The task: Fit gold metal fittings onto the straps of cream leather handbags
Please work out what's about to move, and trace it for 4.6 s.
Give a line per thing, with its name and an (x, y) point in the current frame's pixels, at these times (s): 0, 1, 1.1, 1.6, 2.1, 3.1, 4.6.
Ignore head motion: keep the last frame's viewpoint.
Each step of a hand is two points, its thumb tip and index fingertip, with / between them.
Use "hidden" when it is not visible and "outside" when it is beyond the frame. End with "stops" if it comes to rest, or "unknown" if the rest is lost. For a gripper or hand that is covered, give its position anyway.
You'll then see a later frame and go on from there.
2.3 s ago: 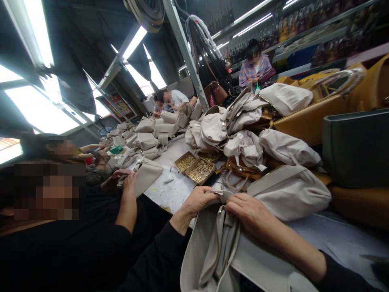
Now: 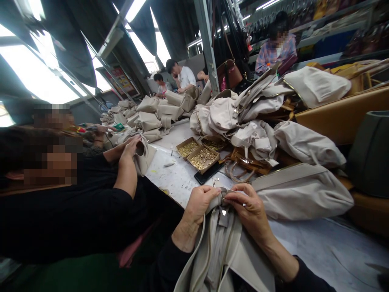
cream leather handbag with buckle strap: (220, 247) (222, 249) (221, 250) (221, 252) (220, 256) (223, 248) (225, 257)
left hand: (223, 189)/(218, 196) (224, 192)/(222, 197) (224, 192)/(222, 196) (220, 192)/(220, 195) (220, 193)/(219, 195) (215, 186)/(217, 188) (218, 196)/(225, 199)
right hand: (228, 198)/(225, 198) (229, 200)/(224, 201) (228, 200)/(224, 201) (224, 197)/(230, 194) (224, 196)/(230, 193) (231, 202)/(223, 202) (226, 197)/(219, 193)

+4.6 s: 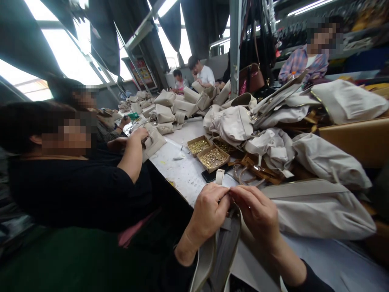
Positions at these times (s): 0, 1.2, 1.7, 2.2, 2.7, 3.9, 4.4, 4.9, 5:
cream leather handbag with buckle strap: (230, 253) (225, 222) (225, 220) (222, 215) (226, 217) (203, 188) (210, 189) (218, 191) (220, 196)
left hand: (228, 194)/(235, 199) (222, 181)/(227, 187) (222, 183)/(227, 190) (222, 187)/(228, 190) (225, 188)/(230, 190) (210, 181)/(219, 185) (214, 183)/(220, 186) stops
right hand: (237, 196)/(230, 192) (230, 183)/(230, 185) (231, 182)/(225, 179) (229, 187)/(226, 183) (230, 184)/(231, 185) (218, 153)/(219, 149) (219, 153)/(220, 149) (213, 144)/(214, 144) (210, 143)/(212, 145)

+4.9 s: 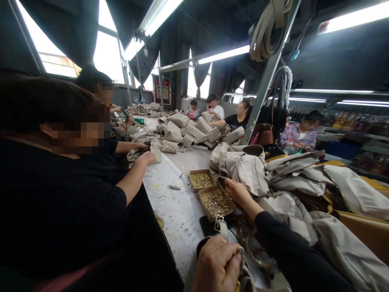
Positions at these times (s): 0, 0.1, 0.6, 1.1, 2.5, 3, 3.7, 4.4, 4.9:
cream leather handbag with buckle strap: (240, 272) (244, 284) outside outside outside outside outside outside outside
small gold metal fitting: (225, 182) (225, 188) (266, 245) (271, 258) (271, 264) (269, 264) hidden hidden hidden
left hand: (236, 255)/(243, 262) (236, 253)/(243, 263) (247, 250)/(248, 252) (255, 255)/(255, 252) (227, 240)/(229, 239) (232, 253)/(233, 249) (241, 261)/(246, 260) (254, 256)/(244, 262) (248, 257)/(241, 261)
right hand: (224, 186)/(224, 187) (225, 186)/(225, 188) (276, 248)/(266, 246) (280, 265)/(269, 261) (280, 267)/(270, 266) (278, 267)/(269, 266) (282, 270)/(273, 270) (277, 276)/(279, 282) outside

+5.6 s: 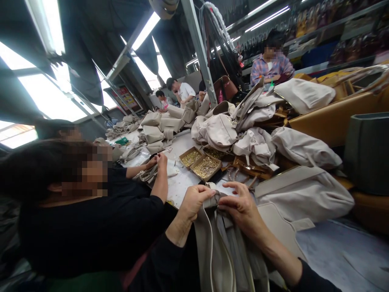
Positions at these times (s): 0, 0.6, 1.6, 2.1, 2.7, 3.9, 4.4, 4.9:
cream leather handbag with buckle strap: (230, 247) (229, 243) (229, 241) (228, 241) (228, 241) (230, 248) (236, 237) (245, 239)
left hand: (217, 192)/(213, 195) (220, 192)/(216, 194) (220, 192)/(220, 193) (222, 192)/(220, 193) (223, 193)/(222, 193) (219, 196)/(220, 193) (217, 185)/(216, 184) (219, 187)/(217, 189)
right hand: (220, 204)/(218, 205) (220, 202)/(217, 204) (225, 198)/(222, 199) (226, 198)/(224, 199) (226, 196)/(226, 200) (224, 195)/(223, 199) (222, 184)/(222, 188) (224, 195)/(224, 196)

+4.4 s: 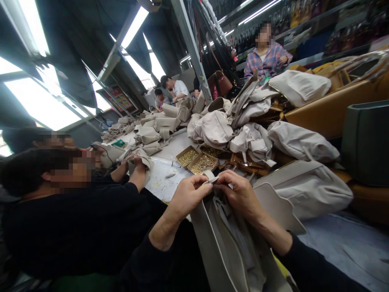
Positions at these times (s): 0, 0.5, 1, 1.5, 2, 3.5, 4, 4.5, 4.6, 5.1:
cream leather handbag with buckle strap: (234, 239) (243, 239) (247, 245) (248, 247) (248, 245) (247, 239) (247, 241) (245, 241) (248, 239) (248, 238)
left hand: (213, 185)/(213, 185) (215, 187)/(215, 189) (215, 189)/(219, 196) (217, 200)/(218, 197) (221, 193)/(222, 191) (224, 191)/(223, 195) (224, 193)/(223, 197) (223, 193)/(224, 194) (223, 193)/(224, 192) (224, 190)/(225, 189)
right hand: (218, 183)/(218, 188) (222, 195)/(222, 196) (226, 196)/(226, 199) (225, 196)/(225, 199) (227, 194)/(226, 197) (233, 191)/(228, 196) (228, 194)/(229, 197) (228, 193)/(228, 196) (228, 194)/(229, 193) (228, 190)/(231, 187)

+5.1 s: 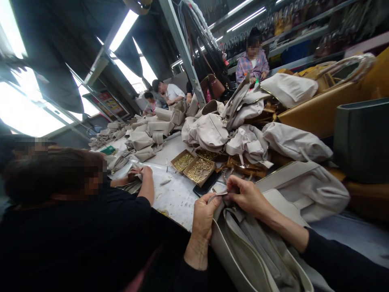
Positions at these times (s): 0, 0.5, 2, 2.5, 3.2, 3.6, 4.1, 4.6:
left hand: (224, 196)/(224, 194) (225, 196)/(223, 194) (222, 202)/(222, 192) (221, 204)/(223, 199) (218, 204)/(220, 201) (221, 200)/(223, 199) (221, 200)/(220, 197) (219, 201)/(219, 197)
right hand: (228, 195)/(231, 192) (232, 193)/(231, 190) (230, 196)/(225, 195) (233, 200)/(224, 196) (227, 200)/(226, 202) (227, 196)/(222, 194) (220, 190)/(220, 191) (223, 193)/(224, 196)

